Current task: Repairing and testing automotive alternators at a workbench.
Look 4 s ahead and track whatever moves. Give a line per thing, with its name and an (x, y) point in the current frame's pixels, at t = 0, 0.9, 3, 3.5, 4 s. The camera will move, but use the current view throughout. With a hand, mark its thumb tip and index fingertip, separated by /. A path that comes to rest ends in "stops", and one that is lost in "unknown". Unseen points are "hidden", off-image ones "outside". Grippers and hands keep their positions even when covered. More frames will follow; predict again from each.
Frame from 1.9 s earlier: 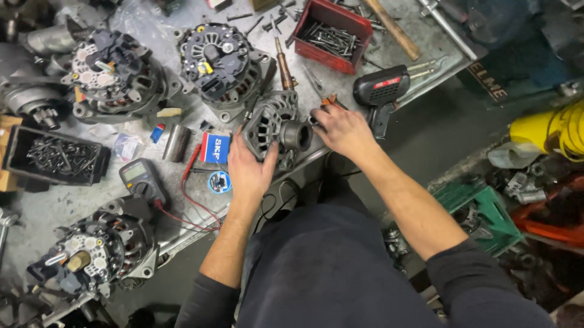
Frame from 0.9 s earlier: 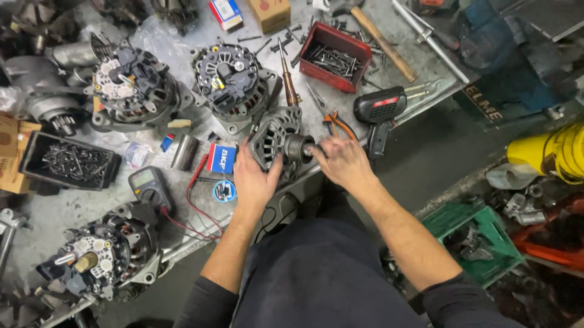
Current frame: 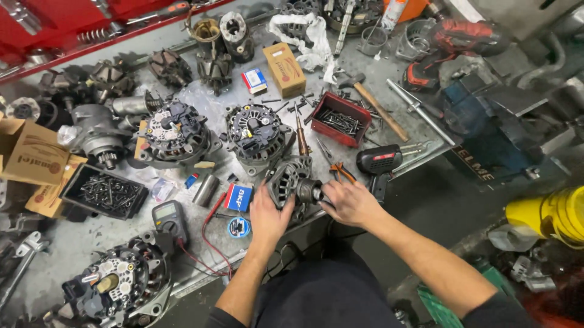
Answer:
red and black cordless impact wrench: (452, 47) (452, 47) outside (496, 109) (389, 214)
right hand: (321, 202)/(329, 188) (322, 200)/(325, 183) (440, 30)/(481, 36) (471, 150)/(463, 134) (410, 241)/(400, 232)

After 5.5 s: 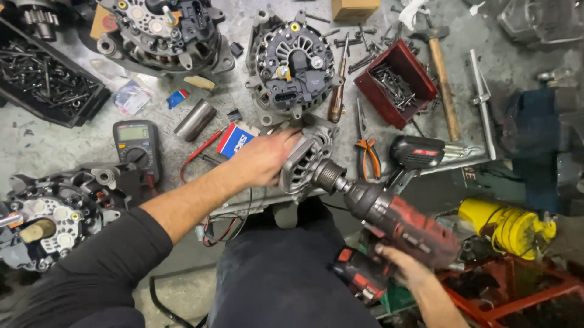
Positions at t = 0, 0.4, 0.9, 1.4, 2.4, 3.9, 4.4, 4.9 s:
red and black cordless impact wrench: (400, 235) (412, 223) (409, 215) (447, 244) (550, 293) (404, 222) (400, 219) (388, 228)
chrome socket: (342, 184) (348, 182) (346, 181) (379, 183) hidden (340, 185) (335, 183) (332, 186)
left hand: (288, 170)/(301, 134) (286, 187)/(295, 149) (280, 189)/(291, 152) (276, 187)/(294, 146) (283, 178)/(294, 137) (284, 183)/(295, 143) (294, 186)/(304, 149) (290, 180)/(302, 148)
right hand: (381, 248)/(377, 236) (398, 236)/(390, 221) (404, 237)/(391, 222) (431, 268)/(427, 251) (516, 272)/(539, 263) (390, 246)/(380, 215) (386, 240)/(380, 209) (376, 248)/(378, 226)

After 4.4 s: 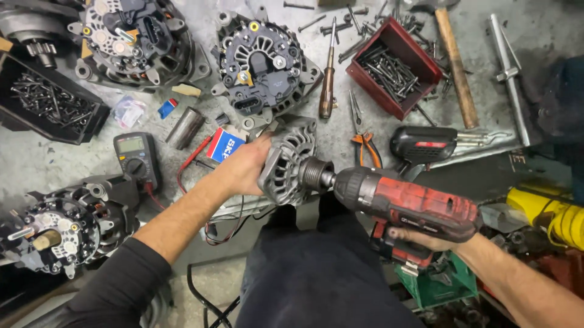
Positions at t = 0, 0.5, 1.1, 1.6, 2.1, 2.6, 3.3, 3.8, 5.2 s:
red and black cordless impact wrench: (406, 210) (399, 218) (430, 218) (560, 245) (448, 235) (557, 242) (507, 215) (477, 221) (506, 248)
alternator front housing with pulley: (292, 166) (293, 166) (293, 163) (301, 166) (298, 166) (301, 167) (296, 162) (295, 160) (321, 186)
chrome socket: (328, 179) (331, 179) (340, 171) (532, 138) (359, 175) (570, 131) (489, 117) (408, 121) (419, 133)
left hand: (282, 187)/(288, 148) (279, 181)/(288, 147) (279, 180)/(289, 142) (282, 184)/(287, 150) (282, 183)/(289, 143) (282, 184)/(290, 143) (278, 183)/(284, 141) (261, 182)/(275, 137) (321, 285)/(330, 237)
right hand: (391, 233)/(383, 201) (386, 241)/(388, 217) (418, 242)/(413, 226) (553, 277)/(545, 257) (425, 254)/(422, 228) (558, 267)/(547, 251) (522, 229)/(508, 225) (446, 236)/(438, 216) (487, 281)/(458, 226)

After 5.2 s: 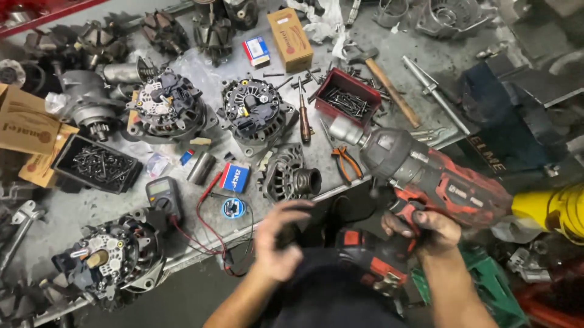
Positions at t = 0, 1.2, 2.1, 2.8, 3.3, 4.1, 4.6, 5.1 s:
red and black cordless impact wrench: (429, 190) (372, 203) (376, 196) (377, 199) (378, 208) (369, 217) (372, 219) (435, 209)
alternator front housing with pulley: (287, 176) (270, 183) stops
chrome socket: (345, 130) (304, 194) (316, 185) (313, 191) (312, 193) (308, 197) (310, 198) (367, 160)
left hand: (303, 247)/(305, 214) (269, 203)/(269, 173) (254, 212)/(245, 183) (323, 283)/(325, 249) (262, 206)/(242, 179) (268, 208)/(261, 168) stops
right hand: (425, 217)/(397, 188) (372, 224)/(359, 205) (375, 210)/(366, 209) (380, 216)/(371, 213) (370, 227)/(358, 215) (357, 233)/(352, 216) (359, 238)/(351, 227) (431, 249)/(409, 235)

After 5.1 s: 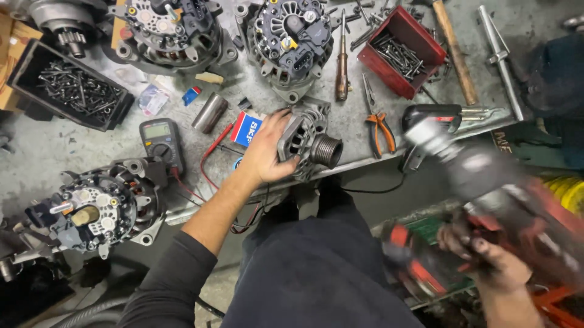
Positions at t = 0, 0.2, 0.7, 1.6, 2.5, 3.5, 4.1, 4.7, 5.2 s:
red and black cordless impact wrench: (497, 210) (526, 203) (499, 214) (415, 215) (411, 192) (398, 204) (469, 234) (559, 235) (521, 229)
chrome socket: (426, 135) (502, 104) (447, 126) (343, 160) (339, 157) (333, 165) (384, 162) (574, 114) (489, 98)
left hand: (296, 162)/(291, 115) (296, 161)/(292, 114) (292, 162)/(288, 115) (286, 159)/(293, 114) (290, 164)/(297, 117) (289, 165)/(293, 120) (285, 161)/(293, 118) (332, 192)/(324, 142) (363, 322)/(429, 223)
right hand: (478, 251)/(453, 230) (464, 239)/(449, 218) (447, 222)/(456, 211) (407, 241)/(404, 216) (402, 217)/(382, 198) (378, 221)/(374, 208) (458, 255)/(446, 224) (527, 259)/(532, 233) (490, 263)/(491, 200)

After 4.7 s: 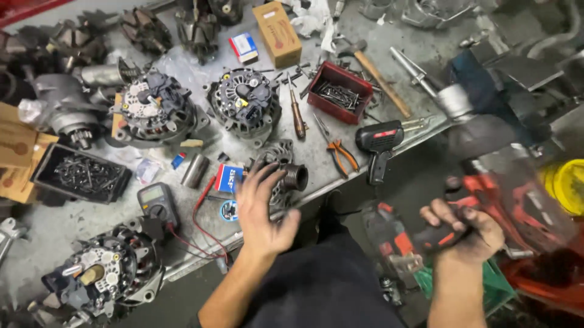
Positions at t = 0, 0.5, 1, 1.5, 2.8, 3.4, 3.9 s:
red and black cordless impact wrench: (488, 191) (447, 193) (436, 200) (431, 198) (364, 207) (360, 218) (360, 211)
alternator front housing with pulley: (278, 173) (278, 173) (278, 173) (278, 173) (270, 176) stops
chrome socket: (454, 100) (383, 107) (385, 111) (377, 116) (300, 187) (301, 196) (300, 193)
left hand: (298, 209)/(280, 172) (325, 292)/(363, 206) (339, 260)/(348, 237) (341, 259)/(348, 239) (243, 197)/(252, 154) (254, 198)/(257, 161) (257, 197)/(255, 165)
right hand: (475, 219)/(470, 197) (437, 229)/(420, 179) (434, 227)/(419, 212) (430, 229)/(414, 207) (362, 233)/(349, 218) (349, 217)/(335, 200) (354, 234)/(345, 215)

